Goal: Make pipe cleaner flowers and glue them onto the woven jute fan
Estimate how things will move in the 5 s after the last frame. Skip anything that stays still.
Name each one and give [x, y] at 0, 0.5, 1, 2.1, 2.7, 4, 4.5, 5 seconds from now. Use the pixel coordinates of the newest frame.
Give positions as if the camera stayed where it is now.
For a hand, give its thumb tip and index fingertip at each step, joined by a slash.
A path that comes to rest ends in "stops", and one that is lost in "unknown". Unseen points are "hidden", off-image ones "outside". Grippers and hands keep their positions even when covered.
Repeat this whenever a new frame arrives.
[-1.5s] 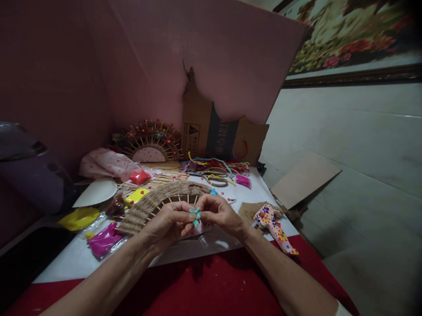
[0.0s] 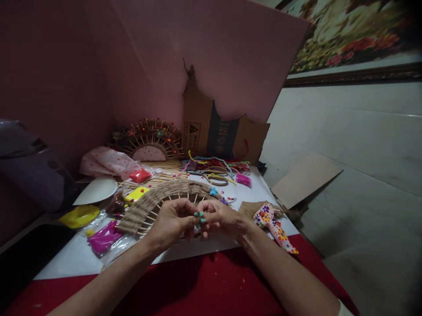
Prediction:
teal pipe cleaner flower: [200, 219] [195, 207] [191, 206] [191, 204] [193, 203] [193, 204] stops
left hand: [205, 217]/[197, 215] [198, 207]/[195, 205] [197, 206]/[191, 207] [197, 203]/[188, 203] [196, 205]/[191, 204] stops
right hand: [198, 219]/[200, 216] [202, 194]/[199, 203] [195, 202]/[195, 207] [192, 207]/[193, 211] [194, 205]/[199, 210] [198, 200]/[200, 210] [196, 200]/[198, 212] [196, 201]/[198, 213]

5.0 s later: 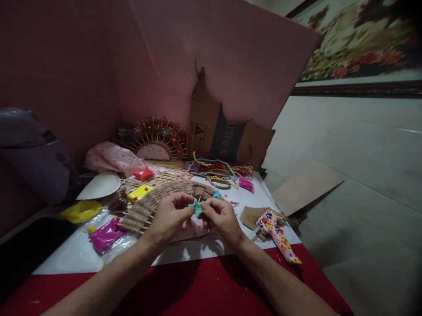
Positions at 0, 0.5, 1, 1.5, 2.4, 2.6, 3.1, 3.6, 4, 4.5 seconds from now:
left hand: [200, 208]/[196, 204] [201, 207]/[196, 203] [200, 205]/[197, 213] [201, 206]/[200, 215] [199, 206]/[197, 209] [198, 205]/[195, 207] [198, 206]/[194, 208] [200, 206]/[197, 209] [201, 208]/[197, 211] [198, 206]/[197, 206]
right hand: [202, 203]/[202, 215] [201, 203]/[202, 214] [204, 200]/[205, 211] [205, 200]/[204, 211] [206, 199]/[206, 206] [207, 199]/[207, 204] [209, 201]/[211, 207] stops

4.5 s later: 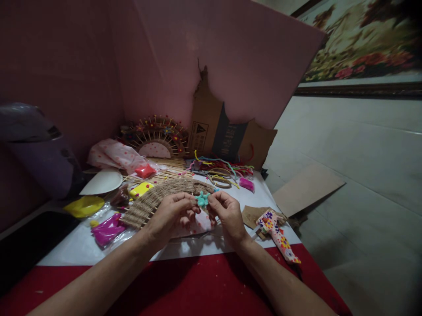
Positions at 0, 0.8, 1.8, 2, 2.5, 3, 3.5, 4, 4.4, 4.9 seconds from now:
right hand: [209, 196]/[211, 203] [207, 198]/[209, 208] [203, 202]/[206, 210] [204, 202]/[206, 210] [205, 201]/[205, 209] [201, 204]/[204, 212] [204, 201]/[203, 210] [202, 208]/[203, 210] [205, 202]/[207, 205] [208, 199]/[208, 203]

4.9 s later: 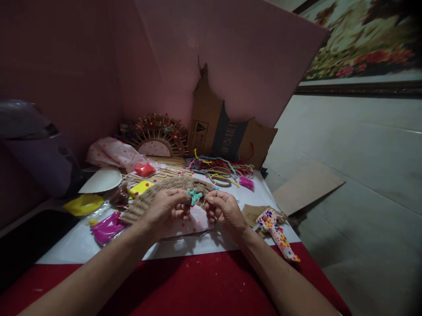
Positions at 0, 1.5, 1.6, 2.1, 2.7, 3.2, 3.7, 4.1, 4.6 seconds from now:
teal pipe cleaner flower: [194, 196] [200, 200] [200, 200] [199, 199] [197, 204] [200, 203] [202, 203] [199, 207] [195, 203]
left hand: [194, 198]/[190, 201] [202, 202]/[197, 207] [202, 202]/[197, 206] [202, 204]/[195, 203] [204, 208]/[197, 206] [198, 201]/[198, 195] [198, 205]/[201, 207] [202, 209]/[199, 197] [196, 201]/[189, 195]
right hand: [207, 198]/[208, 201] [205, 198]/[207, 205] [205, 197]/[208, 205] [205, 198]/[207, 205] [202, 201]/[205, 209] [205, 199]/[208, 207] [204, 199]/[207, 207] [201, 205]/[206, 211] [198, 202]/[202, 210]

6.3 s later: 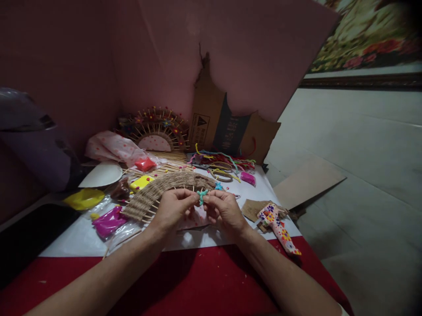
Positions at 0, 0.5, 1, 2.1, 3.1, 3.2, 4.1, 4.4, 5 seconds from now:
floral-patterned hot glue gun: [275, 223] [275, 223] [275, 223] [275, 223] [275, 223] [275, 223] [275, 223] [275, 220] [282, 213]
left hand: [203, 195]/[199, 201] [202, 196]/[197, 201] [205, 196]/[199, 201] [203, 197]/[196, 200] [206, 202]/[199, 209] [205, 203]/[199, 210] [203, 200]/[194, 201] [202, 200]/[194, 202] [211, 204]/[202, 207]
right hand: [204, 196]/[207, 202] [203, 196]/[208, 205] [203, 196]/[209, 205] [207, 189]/[204, 203] [204, 202]/[209, 209] [203, 203]/[209, 210] [285, 190]/[280, 193] [274, 233]/[278, 223] [288, 233]/[291, 219]

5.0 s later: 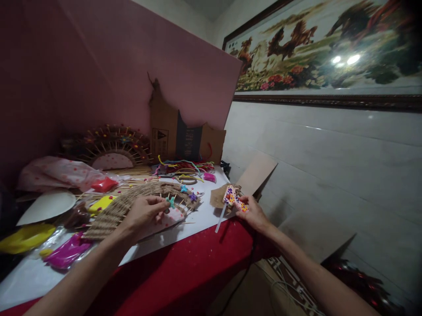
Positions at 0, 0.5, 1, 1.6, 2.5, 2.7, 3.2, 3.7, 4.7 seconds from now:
teal pipe cleaner flower: [171, 203] [212, 199] [214, 200] [214, 186] [204, 204] [188, 207] [176, 206] stops
floral-patterned hot glue gun: [233, 199] [228, 201] [251, 182] [239, 179] [220, 175] [202, 176] [188, 184] [185, 181] [177, 185]
left hand: [176, 204]/[169, 209] [212, 192]/[212, 194] [213, 194]/[212, 196] [216, 185]/[212, 188] [204, 207]/[204, 210] [186, 211]/[188, 214] [173, 210]/[175, 210] stops
right hand: [239, 212]/[240, 201] [235, 212]/[235, 203] [250, 191]/[252, 186] [240, 180]/[239, 186] [219, 178]/[220, 193] [199, 181]/[204, 192] [184, 192]/[191, 196] [183, 192]/[189, 191] [179, 194]/[186, 195]

